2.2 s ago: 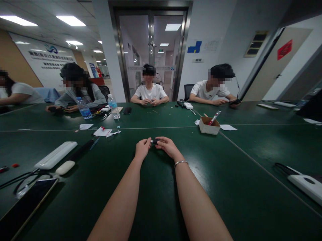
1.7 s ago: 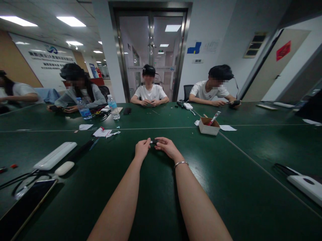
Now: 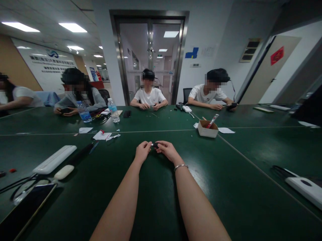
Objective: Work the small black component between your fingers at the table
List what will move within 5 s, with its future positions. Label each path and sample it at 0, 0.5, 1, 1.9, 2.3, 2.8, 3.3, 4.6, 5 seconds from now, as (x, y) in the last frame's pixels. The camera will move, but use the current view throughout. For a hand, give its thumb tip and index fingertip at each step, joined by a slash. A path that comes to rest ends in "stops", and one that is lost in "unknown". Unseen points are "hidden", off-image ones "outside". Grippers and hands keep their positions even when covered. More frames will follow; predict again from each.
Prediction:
left hand: (151, 143)/(150, 148) (151, 143)/(151, 148) (152, 143)/(152, 145) stops

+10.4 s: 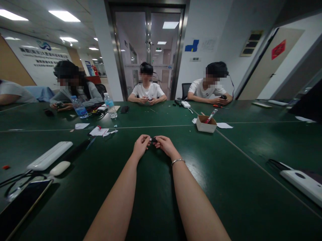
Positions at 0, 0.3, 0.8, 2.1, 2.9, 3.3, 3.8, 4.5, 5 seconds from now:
left hand: (150, 138)/(150, 138) (150, 138)/(150, 141) (150, 137)/(149, 140) (145, 136)/(148, 145) (146, 136)/(149, 146) (145, 136)/(149, 146) (146, 136)/(149, 144) (148, 137)/(148, 137) (150, 140)/(149, 137)

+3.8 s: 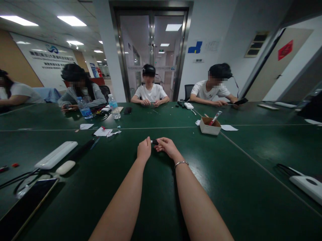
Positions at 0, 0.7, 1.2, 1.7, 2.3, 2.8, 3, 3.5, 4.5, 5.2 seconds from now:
left hand: (150, 137)/(152, 146) (151, 138)/(151, 138) (153, 141)/(152, 138) unknown

